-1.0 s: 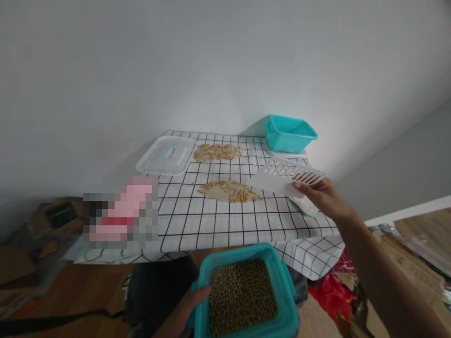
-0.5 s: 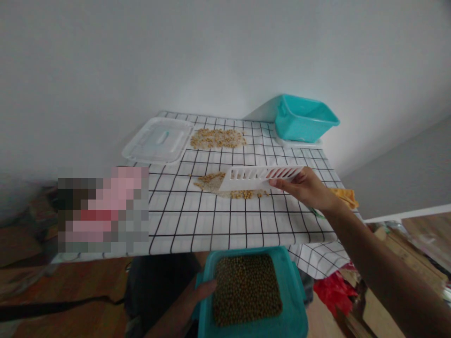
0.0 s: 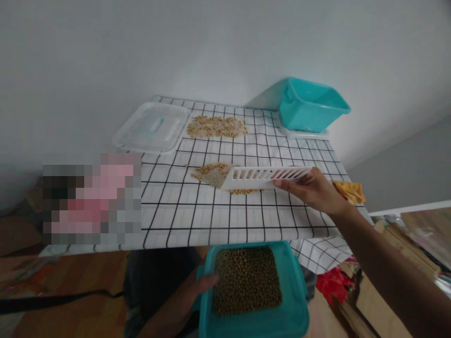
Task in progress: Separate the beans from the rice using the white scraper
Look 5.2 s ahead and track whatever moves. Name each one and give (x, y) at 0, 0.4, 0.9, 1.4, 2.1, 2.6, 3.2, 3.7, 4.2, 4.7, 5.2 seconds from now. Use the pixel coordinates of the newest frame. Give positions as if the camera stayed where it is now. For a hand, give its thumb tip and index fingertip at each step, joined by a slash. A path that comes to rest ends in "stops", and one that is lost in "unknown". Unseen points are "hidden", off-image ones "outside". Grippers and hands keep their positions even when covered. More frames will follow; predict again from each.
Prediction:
white slotted plastic scraper: (262, 177) (262, 182) (265, 202) (254, 207) (268, 204) (254, 269) (251, 183) (281, 166) (278, 179) (281, 187) (298, 219)
shallow teal container of beans: (252, 289) (250, 287) (246, 286) (227, 283) (232, 280) (240, 281) (246, 279) (251, 278) stops
left hand: (215, 273)/(223, 258) (216, 269)/(223, 255) (211, 268)/(219, 253) (194, 260)/(204, 251) (199, 260)/(210, 251) (208, 260)/(219, 254) (212, 258)/(220, 247) (219, 257)/(228, 248) stops
right hand: (280, 186)/(271, 178) (280, 190)/(272, 183) (278, 215)/(271, 204) (267, 220)/(260, 211) (283, 216)/(277, 207) (291, 284)/(269, 262) (267, 193)/(259, 183) (290, 176)/(284, 169) (290, 188)/(284, 181) (292, 199)/(288, 193) (312, 228)/(302, 219)

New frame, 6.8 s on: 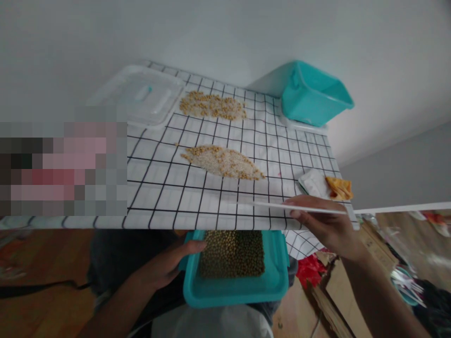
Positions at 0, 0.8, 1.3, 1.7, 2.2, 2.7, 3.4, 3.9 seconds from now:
white slotted plastic scraper: (285, 207) (267, 153) (264, 166) (266, 170) (277, 173) (318, 190) (315, 194) (314, 209)
right hand: (296, 218)/(289, 208) (282, 161)/(275, 156) (280, 174)/(275, 170) (282, 181)/(275, 174) (293, 184)/(287, 175) (325, 203)/(323, 191) (320, 206)/(318, 197) (318, 222)/(314, 211)

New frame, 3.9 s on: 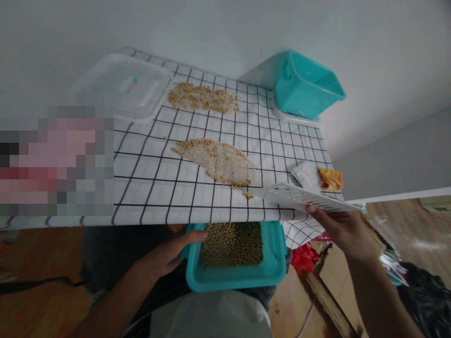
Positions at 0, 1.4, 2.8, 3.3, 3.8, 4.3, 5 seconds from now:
white slotted plastic scraper: (306, 199) (293, 185) (313, 216) (302, 206) (300, 209) (296, 185) (292, 205)
right hand: (309, 211)/(306, 201) (301, 196)/(297, 190) (309, 226)/(304, 215) (306, 217)/(303, 209) (300, 221)/(295, 210) (302, 197)/(298, 187) (298, 213)/(292, 205)

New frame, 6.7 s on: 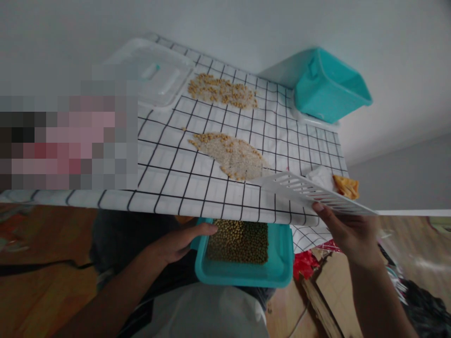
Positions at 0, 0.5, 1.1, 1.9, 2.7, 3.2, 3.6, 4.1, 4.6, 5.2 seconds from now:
white slotted plastic scraper: (310, 192) (313, 207) (307, 189) (292, 192) (296, 216) (298, 221) (311, 233) (289, 179) (291, 175) (289, 183)
shallow teal container of beans: (243, 247) (243, 247) (240, 248) (235, 247) stops
left hand: (216, 228)/(224, 223) (215, 228)/(224, 222) (213, 230)/(221, 225) (207, 228)/(215, 225) stops
right hand: (314, 205)/(311, 197) (315, 218)/(313, 209) (310, 206)/(310, 195) (295, 205)/(292, 194) (299, 228)/(294, 215) (302, 233)/(295, 221) (301, 238)/(293, 227) (297, 192)/(295, 181) (296, 189)/(295, 179) (296, 197)/(295, 186)

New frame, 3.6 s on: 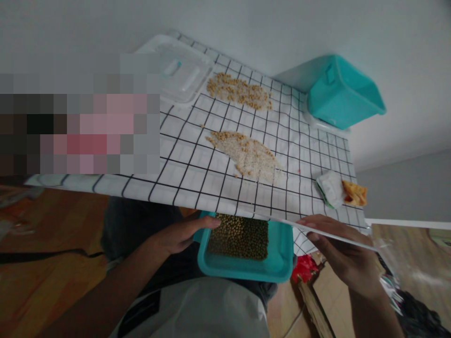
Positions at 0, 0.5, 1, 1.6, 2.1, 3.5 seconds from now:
white slotted plastic scraper: (324, 234) (302, 181) (305, 177) (304, 184) (281, 171) (287, 218)
shallow teal container of beans: (245, 241) (243, 244) (243, 244) (242, 243) (242, 242) (235, 241)
left hand: (218, 222)/(227, 223) (217, 221)/(226, 221) (217, 222)/(225, 221) (218, 221)/(225, 221) (217, 221)/(225, 221) (210, 219)/(217, 221)
right hand: (313, 239)/(307, 227) (310, 194)/(308, 183) (309, 191)/(309, 181) (310, 199)/(309, 188) (290, 186)/(287, 175) (295, 225)/(287, 215)

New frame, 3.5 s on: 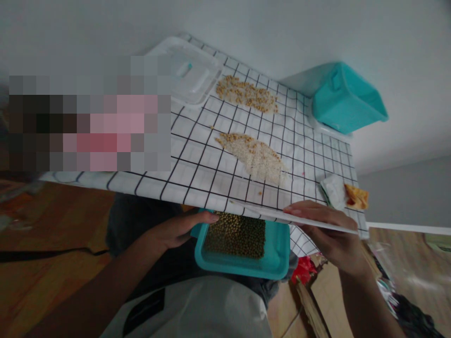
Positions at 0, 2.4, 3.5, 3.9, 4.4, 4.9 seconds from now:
white slotted plastic scraper: (295, 218) (286, 135) (285, 144) (289, 153) (254, 172) (266, 193)
shallow teal container of beans: (241, 240) hidden (237, 257) (235, 254) (216, 247) (218, 245)
right hand: (302, 225)/(295, 215) (301, 144)/(297, 138) (302, 158)/(296, 150) (305, 169)/(297, 161) (269, 190)/(262, 178) (281, 211)/(274, 196)

